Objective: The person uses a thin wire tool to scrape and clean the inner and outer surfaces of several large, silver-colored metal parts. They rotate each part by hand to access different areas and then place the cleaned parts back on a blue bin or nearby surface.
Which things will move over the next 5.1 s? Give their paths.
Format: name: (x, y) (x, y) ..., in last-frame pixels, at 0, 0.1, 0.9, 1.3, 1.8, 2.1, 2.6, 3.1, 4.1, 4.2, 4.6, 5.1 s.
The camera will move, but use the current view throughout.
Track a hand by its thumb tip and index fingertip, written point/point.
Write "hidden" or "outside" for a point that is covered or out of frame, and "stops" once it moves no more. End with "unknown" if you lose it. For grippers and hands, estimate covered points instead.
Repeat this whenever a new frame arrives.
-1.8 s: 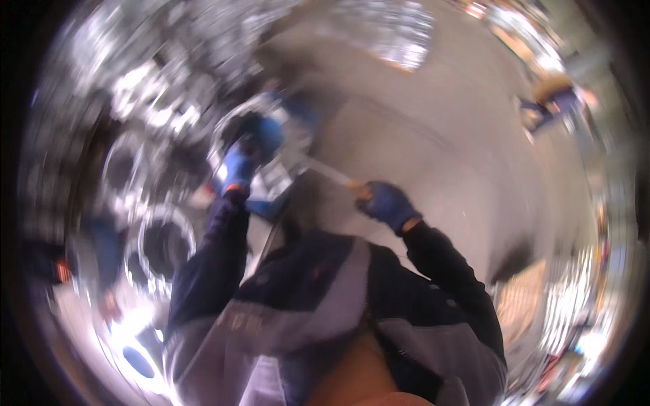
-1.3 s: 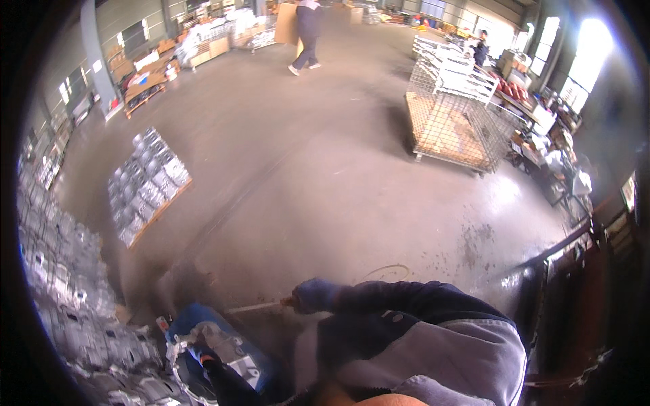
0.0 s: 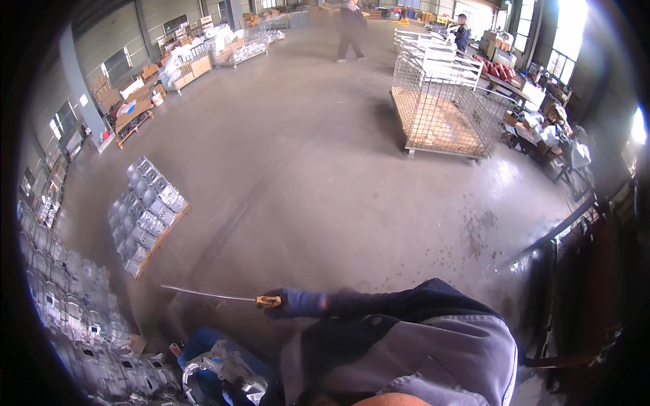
orange-handled tool with long thin metal nozzle: (261, 300) (261, 301) (285, 315) (269, 328) (263, 332) (277, 331) (276, 335) (243, 344) (290, 332) (289, 331) (290, 330) (289, 336)
round silver cast metal housing: (223, 378) (224, 378) (228, 388) (227, 388) (227, 389) (228, 390) (228, 390) (229, 391) (225, 386) stops
left hand: (242, 371)/(226, 371) (242, 371)/(226, 371) (242, 378)/(231, 382) (244, 380)/(232, 383) (243, 383)/(232, 383) (244, 380)/(234, 384) (245, 380)/(233, 386) (245, 381)/(234, 385) (229, 381)/(223, 380) (232, 387)/(225, 384) (249, 391)/(244, 397) (227, 374)/(226, 377)
right hand: (269, 317)/(259, 307) (268, 315)/(260, 304) (303, 321)/(296, 321) (271, 334)/(274, 335) (276, 343)/(270, 341) (289, 337)/(284, 338) (287, 342)/(285, 343) (254, 348)/(247, 343) (300, 336)/(297, 337) (300, 336)/(297, 336) (302, 335)/(299, 335) (297, 339)/(301, 338)

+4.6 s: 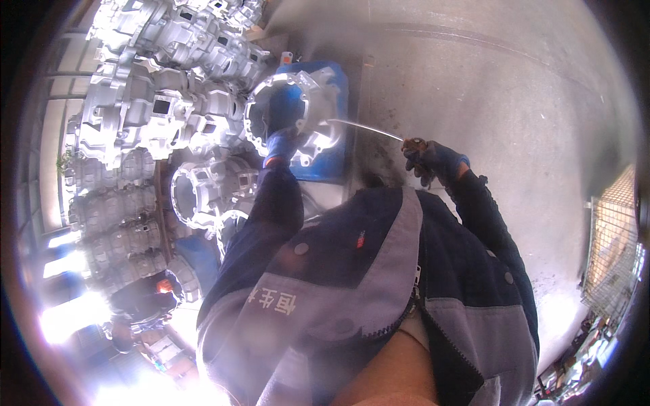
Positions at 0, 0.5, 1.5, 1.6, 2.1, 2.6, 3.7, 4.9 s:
orange-handled tool with long thin metal nozzle: (408, 143) (405, 147) (405, 154) (410, 153) (408, 151) (421, 153) (362, 81) (388, 123)
round silver cast metal housing: (291, 117) (289, 113) (297, 111) (297, 111) (297, 112) (294, 117) (288, 116) (273, 127)
left hand: (307, 139)/(296, 138) (309, 109)/(304, 110) (319, 120)/(311, 123) (320, 117)/(315, 120) (310, 141)/(295, 134) (312, 116)/(310, 116) (272, 136)/(277, 128) (236, 110)/(243, 102)
right hand: (411, 159)/(407, 155) (407, 157)/(408, 161) (404, 173)/(401, 166) (408, 173)/(405, 166) (407, 163)/(402, 160) (419, 170)/(425, 166) (365, 96)/(382, 86) (392, 136)/(389, 124)

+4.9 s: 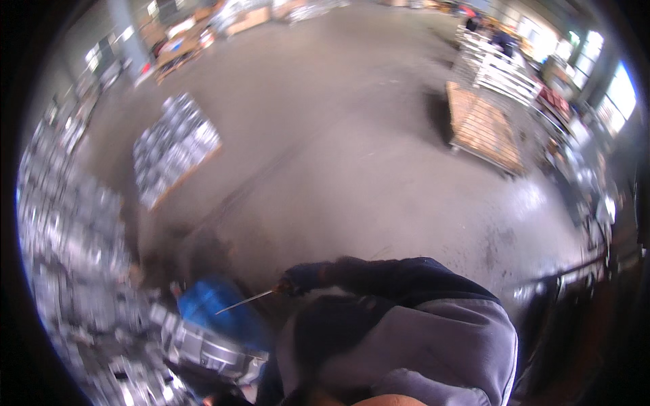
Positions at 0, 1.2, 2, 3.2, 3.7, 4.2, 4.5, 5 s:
orange-handled tool with long thin metal nozzle: (278, 289) (241, 322) (238, 312) (228, 295) (227, 296) (264, 311) (256, 305) (225, 295)
round silver cast metal housing: (211, 350) (209, 367) stops
left hand: (175, 353)/(174, 344) (181, 365)/(159, 361) (176, 356)/(175, 361) (177, 355)/(171, 359) stops
right hand: (288, 295)/(279, 289) (244, 330)/(246, 324) (243, 320)/(248, 316) (244, 306)/(248, 299) (239, 305)/(244, 305) (272, 313)/(274, 313) (265, 310)/(271, 298) (237, 306)/(242, 306)

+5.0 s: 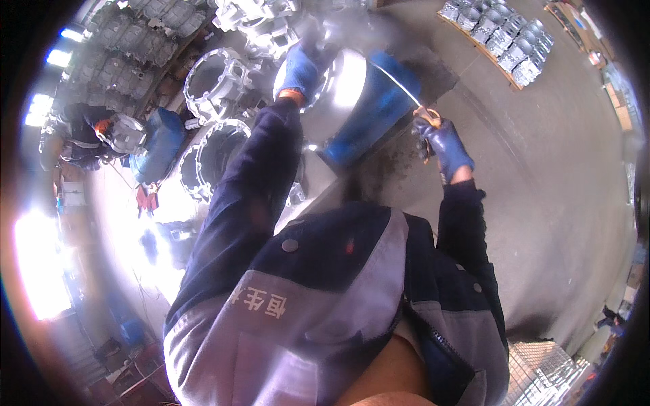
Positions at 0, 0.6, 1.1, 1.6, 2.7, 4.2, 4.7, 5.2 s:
orange-handled tool with long thin metal nozzle: (424, 111) (387, 150) (417, 155) (392, 172) (407, 168) (415, 133) (412, 131) (415, 114)
left hand: (338, 48)/(328, 39) (323, 43)/(317, 39) (314, 37)/(316, 39) (313, 36)/(314, 35) (317, 41)/(317, 38) (320, 43)/(317, 41) (319, 42)/(317, 40) (330, 48)/(323, 43)
right hand: (413, 124)/(410, 129) (387, 149)/(389, 159) (402, 173)/(397, 166) (393, 195)/(389, 179) (398, 187)/(402, 173) (404, 142)/(401, 144) (400, 139)/(399, 138) (407, 121)/(405, 120)

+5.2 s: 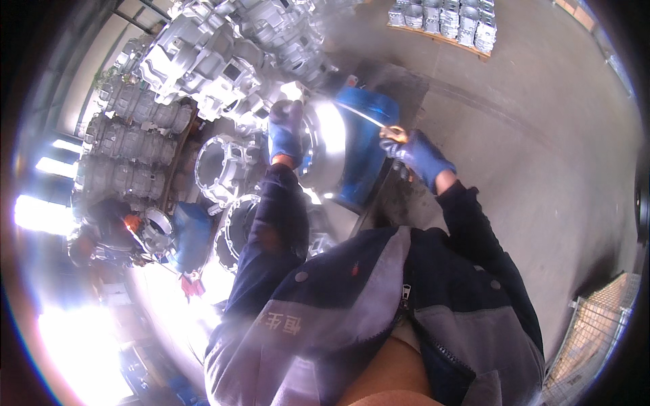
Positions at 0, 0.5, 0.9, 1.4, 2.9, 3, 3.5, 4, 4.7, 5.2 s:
orange-handled tool with long thin metal nozzle: (388, 130) (382, 122) (383, 123) (387, 122) (396, 137) (389, 140) (392, 139) (390, 152) (388, 148) (388, 147)
left hand: (299, 106)/(292, 104) (303, 112)/(291, 105) (299, 111)/(290, 106) (301, 112)/(290, 104) (296, 109)/(284, 101) (296, 109)/(284, 101) (297, 109)/(284, 101) (294, 107)/(281, 100) stops
right hand: (384, 139)/(383, 139) (377, 130)/(377, 126) (374, 132)/(375, 131) (381, 140)/(380, 131) (385, 145)/(385, 143) (384, 148)/(383, 145) (381, 147)/(381, 147) (384, 159)/(384, 161) (384, 157)/(383, 152) (381, 154)/(382, 153)

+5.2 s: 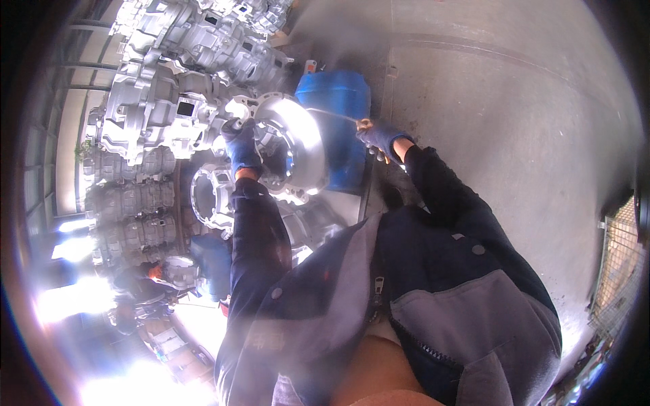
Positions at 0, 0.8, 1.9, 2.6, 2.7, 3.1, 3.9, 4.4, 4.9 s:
orange-handled tool with long thin metal nozzle: (362, 123) (358, 126) (369, 129) (366, 138) (372, 128) (381, 141) (387, 160) (395, 168) (397, 190)
right hand: (356, 133)/(357, 131) (355, 133)/(355, 132) (361, 142)/(361, 133) (364, 143)/(364, 141) (361, 140)/(362, 138) (378, 155)/(375, 148) (385, 167)/(383, 165) (388, 182)/(387, 177) (397, 199)/(393, 188)

